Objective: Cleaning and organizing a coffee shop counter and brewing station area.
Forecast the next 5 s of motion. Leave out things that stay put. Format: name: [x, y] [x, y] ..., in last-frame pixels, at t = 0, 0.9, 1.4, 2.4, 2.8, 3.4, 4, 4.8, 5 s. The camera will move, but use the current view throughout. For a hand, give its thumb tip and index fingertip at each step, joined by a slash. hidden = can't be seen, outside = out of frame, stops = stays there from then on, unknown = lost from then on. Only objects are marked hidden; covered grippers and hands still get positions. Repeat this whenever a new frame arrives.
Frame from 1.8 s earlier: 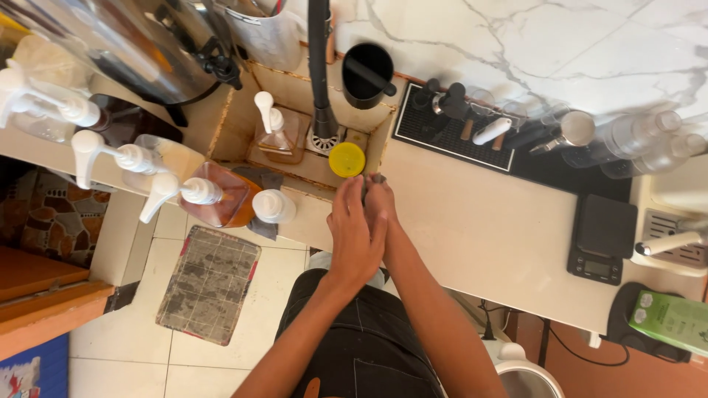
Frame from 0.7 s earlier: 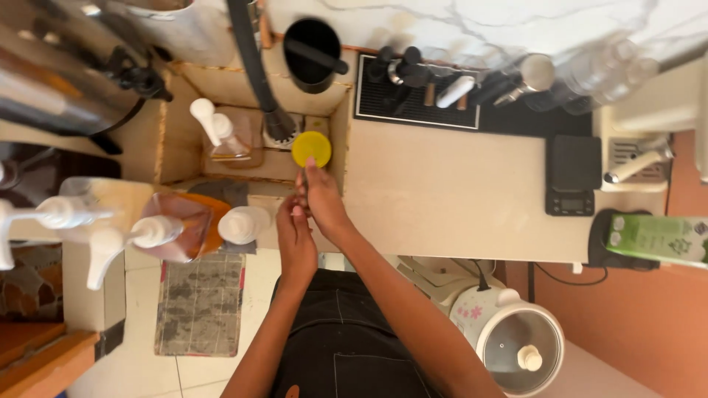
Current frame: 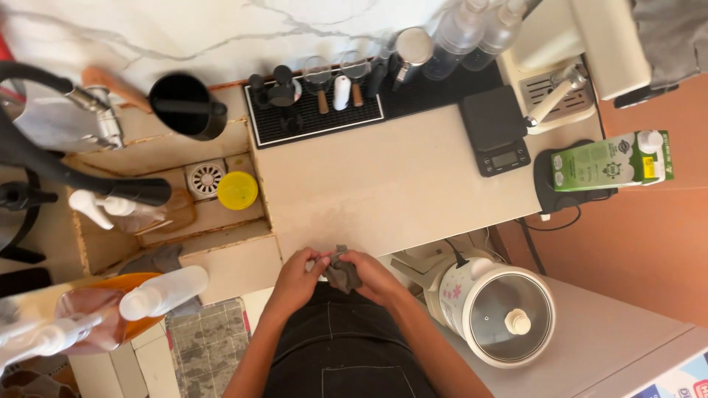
small gray cleaning cloth: [341, 271] [475, 229] [524, 179] [605, 161] [600, 144] [702, 80] [528, 196] [346, 200] [256, 216]
black digital coffee scale: [494, 130] [494, 130] [485, 149] [623, 98] [589, 82] [698, 50] hidden hidden hidden
left hand: [326, 260]/[320, 259] [454, 187]/[454, 189] [462, 162]/[457, 165] [667, 41]/[653, 53] [536, 66]/[555, 67] [444, 183]/[446, 179] [417, 270]/[422, 265] [292, 319]/[305, 310] [272, 328]/[285, 319]
right hand: [343, 257]/[327, 261] [482, 227]/[474, 215] [534, 179]/[534, 177] [599, 163]/[588, 153] [595, 144]/[593, 138] [705, 86]/[704, 85] [545, 187]/[538, 201] [346, 218]/[346, 196] [260, 232]/[252, 213]

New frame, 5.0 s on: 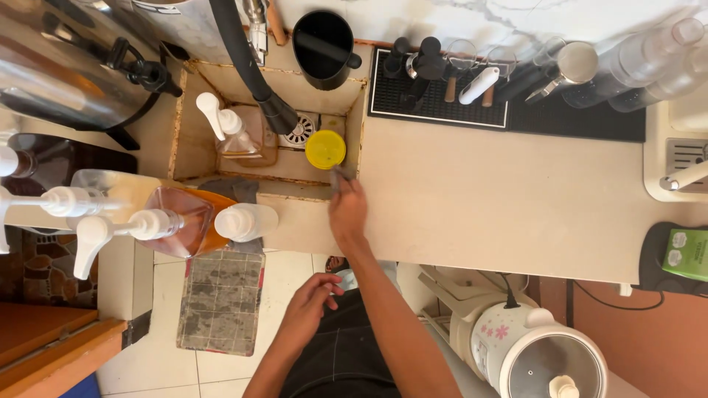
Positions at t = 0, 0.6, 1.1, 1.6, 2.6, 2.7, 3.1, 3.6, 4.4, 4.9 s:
small gray cleaning cloth: [341, 177] [640, 253] [508, 250] [342, 196] [504, 277] [523, 270] [652, 222] [511, 167] [398, 131] [570, 190]
left hand: [329, 286]/[342, 283] [384, 267]/[395, 267] [399, 280]/[411, 279] [323, 281]/[336, 270] [485, 267]/[497, 267] [509, 259]/[517, 257] [529, 232]/[527, 228] [492, 228]/[497, 225] [373, 231]/[383, 225] [371, 237]/[382, 232]
right hand: [339, 194]/[338, 174] [656, 247]/[659, 252] [491, 266]/[510, 240] [333, 212]/[333, 187] [519, 281]/[509, 258] [532, 272]/[523, 255] [626, 232]/[658, 219] [518, 190]/[520, 161] [389, 168]/[395, 130] [580, 204]/[583, 185]

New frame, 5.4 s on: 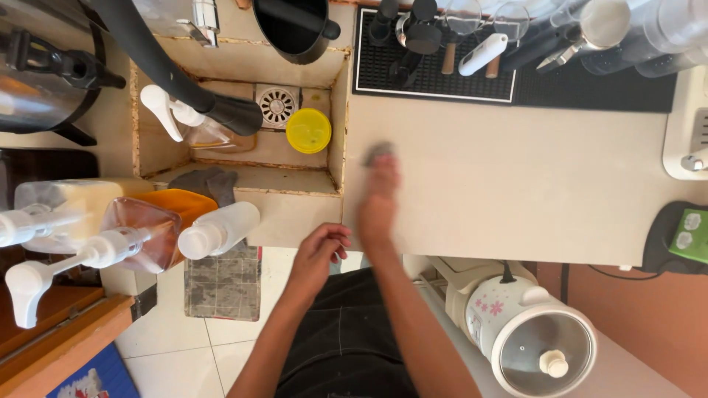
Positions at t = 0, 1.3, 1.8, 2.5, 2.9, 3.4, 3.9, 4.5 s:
small gray cleaning cloth: [379, 155] [643, 153] [431, 194] [318, 193] [535, 223] [513, 223] [441, 210] [577, 234]
left hand: [335, 242]/[349, 235] [423, 210]/[437, 207] [371, 213]/[382, 204] [303, 246]/[316, 235] [302, 257]/[316, 247] [300, 254]/[313, 246] [336, 242]/[350, 232] [390, 245]/[402, 240]
right hand: [378, 192]/[380, 156] [626, 159]/[639, 153] [444, 198]/[446, 191] [322, 198]/[318, 185] [552, 229]/[547, 224] [507, 229]/[523, 216] [456, 222]/[449, 210] [565, 235]/[587, 225]

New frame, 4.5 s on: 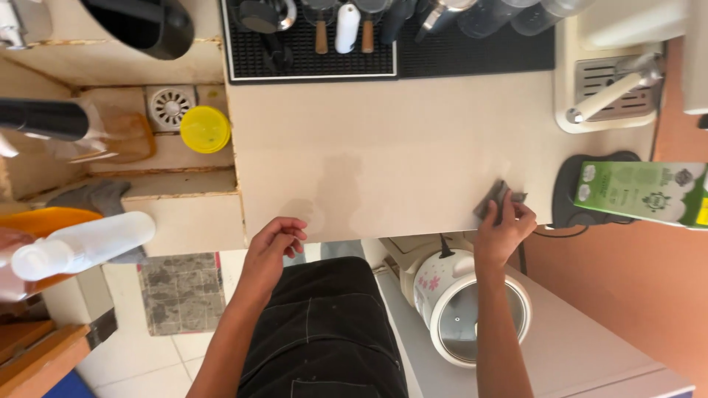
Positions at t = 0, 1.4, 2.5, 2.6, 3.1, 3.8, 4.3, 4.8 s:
small gray cleaning cloth: [498, 201] [241, 263] [257, 188] [341, 188] [269, 215] [436, 226] [223, 174] [545, 170]
left hand: [289, 236]/[303, 229] [288, 230]/[304, 218] [215, 270]/[224, 257] [209, 276]/[221, 263] [174, 294]/[187, 282] [194, 289]/[212, 280] [222, 262]/[237, 251] [293, 231]/[308, 221]
right hand: [487, 204]/[506, 191] [277, 264]/[276, 255] [269, 185]/[265, 181] [348, 187]/[350, 179] [260, 236]/[265, 209] [448, 233]/[446, 219] [222, 189]/[214, 170] [545, 166]/[547, 161]

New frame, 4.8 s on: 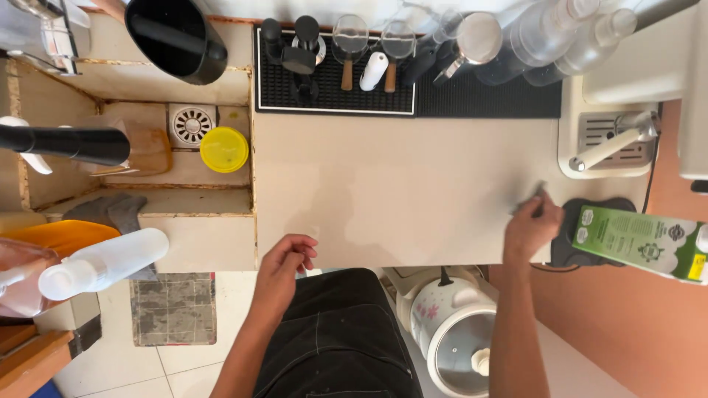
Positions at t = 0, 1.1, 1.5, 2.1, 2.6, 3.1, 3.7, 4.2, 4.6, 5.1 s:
small gray cleaning cloth: [533, 199] [520, 212] [259, 183] [368, 299] [516, 312] [602, 292] [651, 238] [601, 195] [599, 184] [555, 213]
green and white milk carton: [642, 242] [642, 242] [642, 242] [642, 242] [642, 242] [618, 258] [409, 316] [464, 298] [455, 301] [480, 311]
left hand: [300, 257]/[315, 247] [291, 305]/[303, 290] [200, 381]/[210, 362] [271, 325]/[284, 311] [651, 317]/[652, 226] [663, 300]/[687, 230] [405, 298]/[406, 287] [512, 322]/[485, 257] [491, 313]/[468, 262] [532, 339]/[502, 264]
right hand: [533, 196]/[534, 191] [513, 200]/[510, 193] [258, 195]/[250, 182] [368, 287]/[360, 282] [537, 300]/[517, 287] [614, 302]/[611, 293] [647, 262]/[647, 241] [605, 192]/[606, 190] [583, 192]/[602, 184] [560, 238]/[558, 215]

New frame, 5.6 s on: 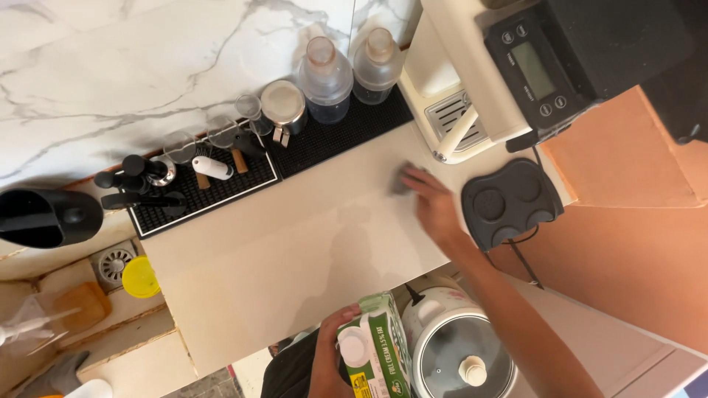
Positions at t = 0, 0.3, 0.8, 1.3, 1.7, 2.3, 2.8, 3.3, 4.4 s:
small gray cleaning cloth: [403, 178] [396, 156] [454, 268] [383, 255] [391, 260] [128, 388] [124, 390] hidden hidden
green and white milk carton: [374, 352] [346, 355] [346, 369] outside outside outside outside outside [128, 280]
left hand: [389, 375]/[350, 313] [359, 364]/[320, 321] outside/[308, 339] outside outside outside outside outside outside
right hand: [421, 194]/[403, 179] [412, 169]/[393, 149] [477, 264]/[466, 249] [374, 257]/[396, 240] [392, 263]/[394, 261] [133, 391]/[124, 388] [111, 385]/[119, 382] [125, 344]/[131, 338] unknown

